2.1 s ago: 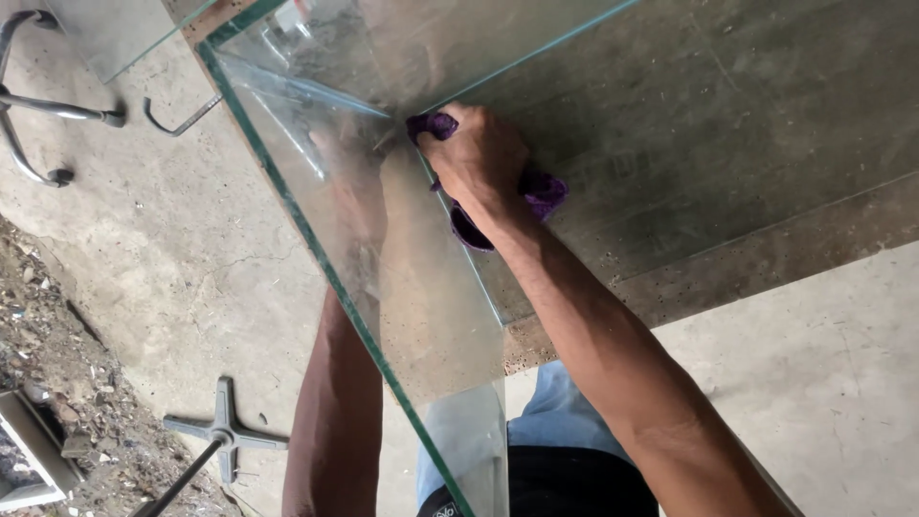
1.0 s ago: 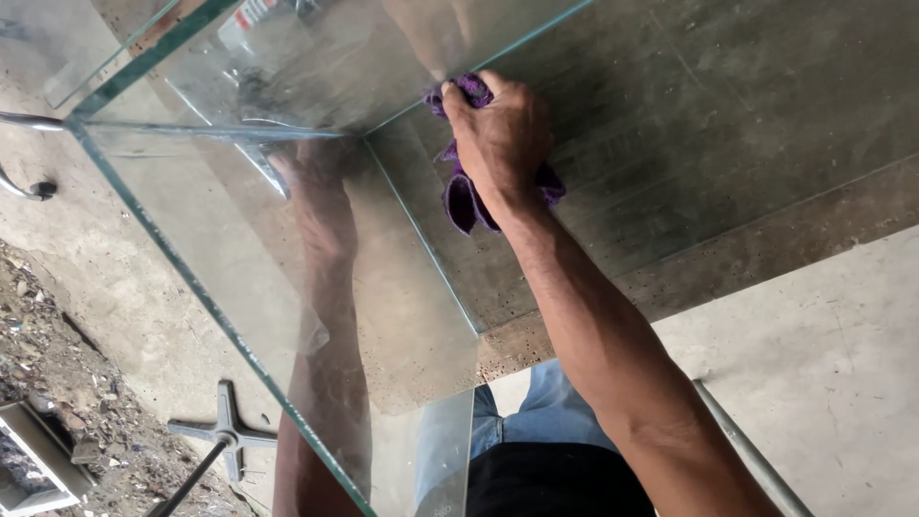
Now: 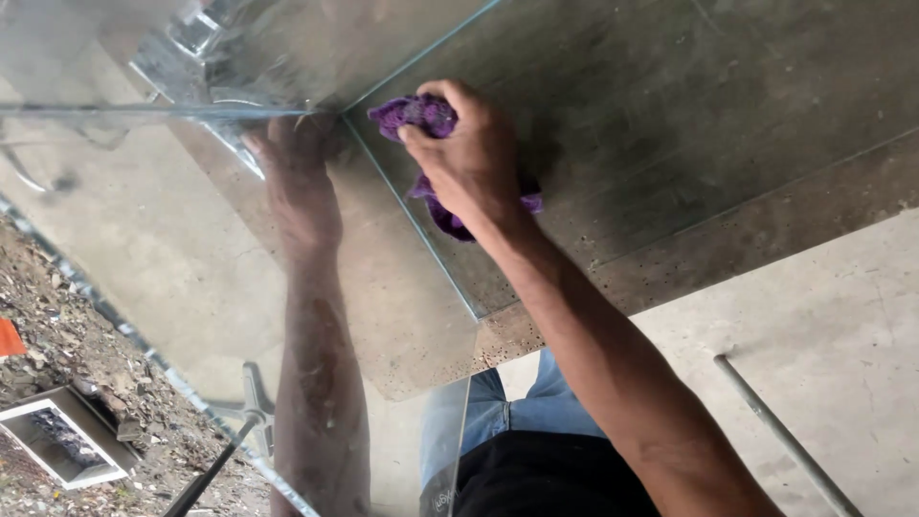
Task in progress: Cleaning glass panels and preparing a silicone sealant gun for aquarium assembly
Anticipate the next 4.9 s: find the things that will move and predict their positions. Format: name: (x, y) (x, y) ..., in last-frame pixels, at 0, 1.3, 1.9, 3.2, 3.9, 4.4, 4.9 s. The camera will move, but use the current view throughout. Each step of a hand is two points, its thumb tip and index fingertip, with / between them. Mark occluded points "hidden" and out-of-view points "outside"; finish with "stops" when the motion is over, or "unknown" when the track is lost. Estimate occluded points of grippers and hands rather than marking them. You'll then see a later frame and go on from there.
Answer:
purple cloth: (438, 155) (787, 281) (791, 296) (899, 283) outside outside outside
left hand: (242, 145)/(313, 84) (568, 411)/(538, 391) (419, 139)/(396, 124) outside (672, 112)/(594, 119) (682, 90)/(599, 87) (674, 82)/(598, 89)
right hand: (408, 124)/(422, 92) (776, 263)/(762, 238) (776, 301)/(747, 277) (860, 301)/(909, 268) unknown

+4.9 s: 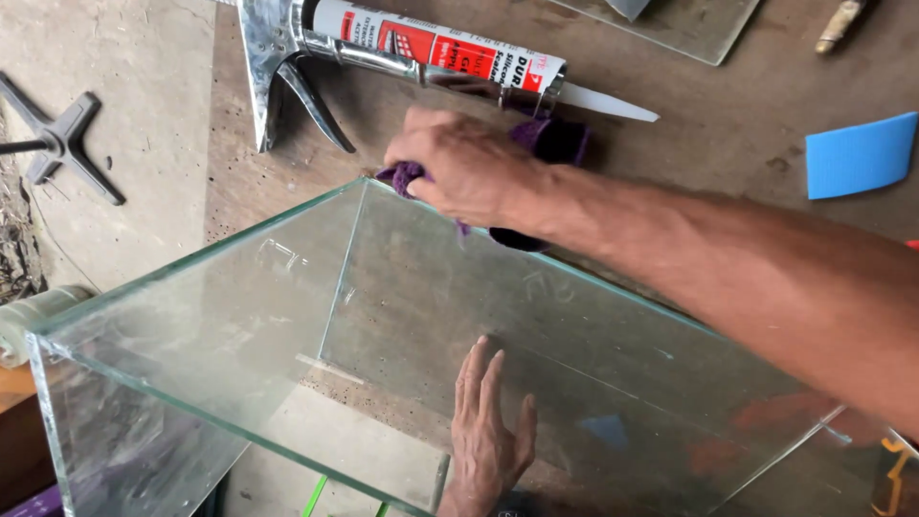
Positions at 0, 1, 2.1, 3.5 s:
purple cloth: (488, 172) (653, 210) outside (916, 364)
left hand: (530, 395)/(501, 352) (529, 396)/(500, 354) (517, 396)/(495, 358) (539, 391)/(521, 364)
right hand: (409, 184)/(397, 176) (580, 256)/(584, 267) (837, 328)/(776, 296) (874, 386)/(824, 350)

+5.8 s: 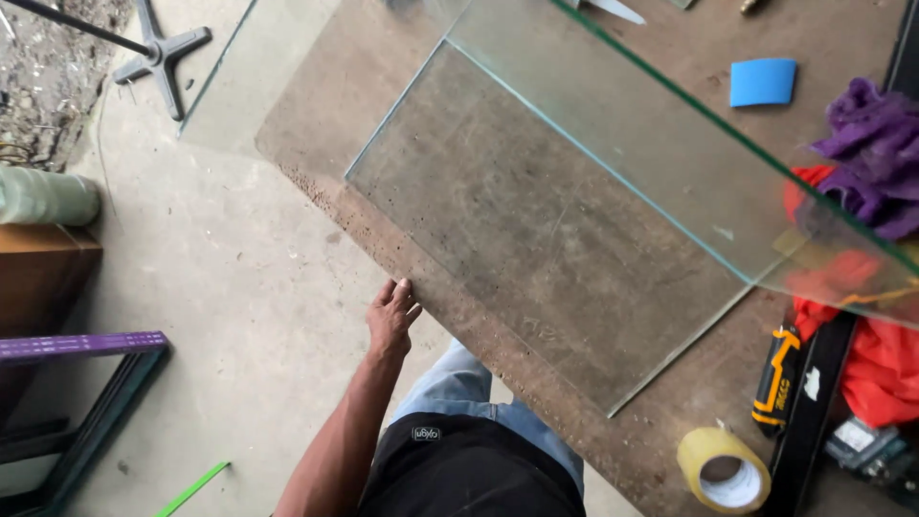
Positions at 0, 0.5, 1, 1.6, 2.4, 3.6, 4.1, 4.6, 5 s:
metal caulking gun with silicone cartridge: (615, 9) (615, 9) (615, 9) (615, 9) (615, 9) (615, 9) (615, 9) outside outside
left hand: (408, 278)/(397, 275) (465, 386)/(473, 371) (390, 358)/(387, 375) (385, 397)/(441, 379) (157, 246)/(230, 269) outside outside outside outside

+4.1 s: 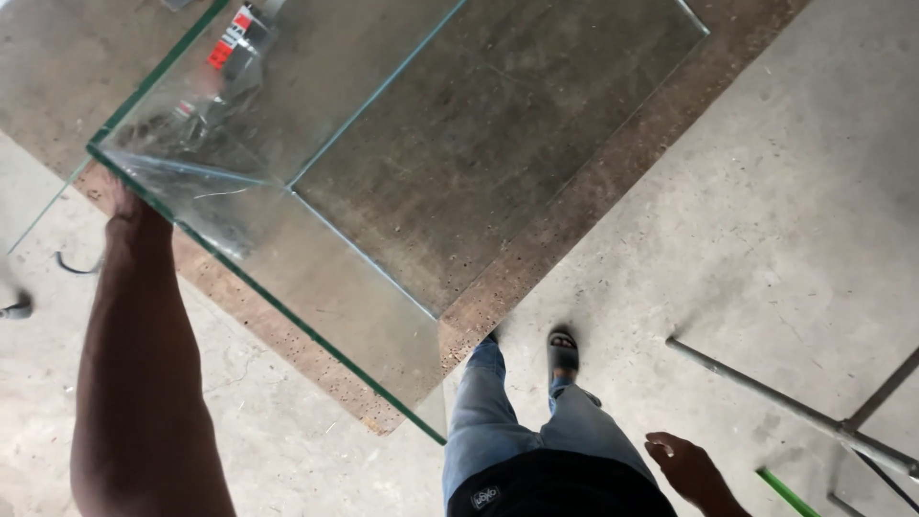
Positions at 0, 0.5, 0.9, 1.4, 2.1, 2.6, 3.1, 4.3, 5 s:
metal caulking gun with silicone cartridge: (215, 72) (121, 138) outside outside (815, 230) (665, 232) (570, 219) outside outside
left hand: (176, 159)/(155, 147) (71, 170)/(118, 135) outside (730, 473)/(691, 487) (826, 226)/(872, 190) (607, 182)/(594, 189) (502, 176)/(509, 186) outside outside
right hand: (648, 441)/(647, 438) (651, 432)/(648, 426) (647, 391)/(637, 374) outside (855, 271)/(875, 271) (749, 297)/(712, 291) (640, 285)/(618, 284) outside/(890, 184) outside

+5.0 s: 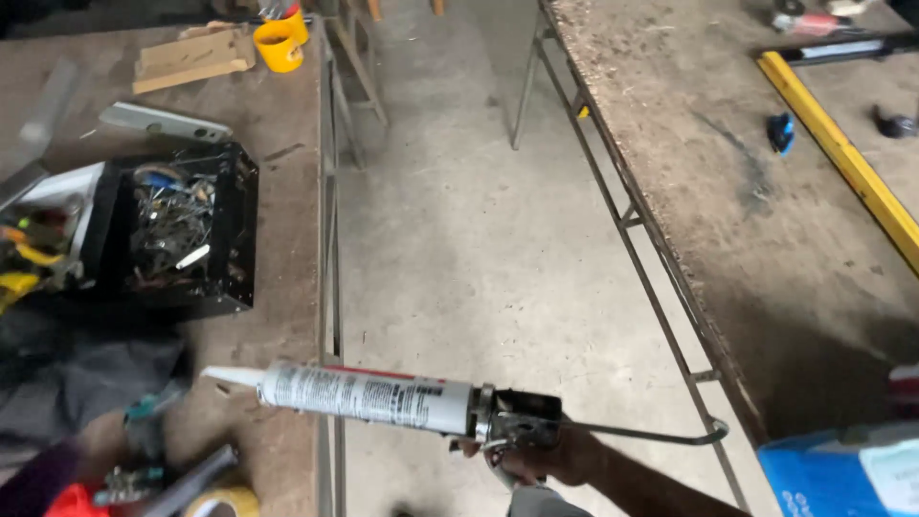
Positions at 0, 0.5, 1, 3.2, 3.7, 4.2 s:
purple cloth: (32, 481) (307, 406) outside outside outside outside
metal caulking gun with silicone cartridge: (409, 404) (541, 406) outside hidden outside outside
left hand: (211, 295)/(150, 295) (237, 414)/(255, 370) outside/(362, 497) outside outside outside
right hand: (501, 457)/(485, 450) (628, 470)/(593, 455) outside unknown

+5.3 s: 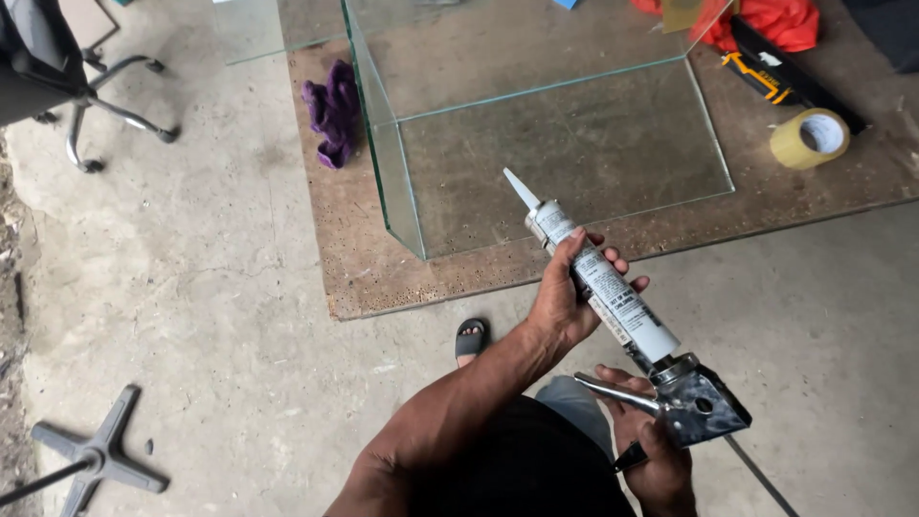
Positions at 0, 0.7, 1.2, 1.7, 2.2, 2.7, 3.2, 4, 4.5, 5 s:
metal caulking gun with silicone cartridge: (625, 312) (677, 261) (568, 188) (526, 160) (516, 147) (513, 144) (514, 143) (517, 151) (520, 159) (522, 170)
left hand: (586, 231)/(599, 241) (623, 200)/(618, 204) (517, 141)/(518, 152) (480, 127)/(479, 134) (471, 117)/(471, 123) (468, 115)/(468, 120) (467, 115)/(468, 122) (470, 124)/(471, 130) (472, 132)/(473, 136) (475, 143)/(475, 149)
right hand: (652, 419)/(634, 381) (732, 348)/(711, 329) (611, 249)/(593, 242) (563, 209)/(548, 210) (554, 193)/(540, 194) (552, 188)/(539, 191) (552, 188)/(538, 192) (557, 196)/(544, 202) (562, 205)/(548, 212) (566, 218)/(551, 223)

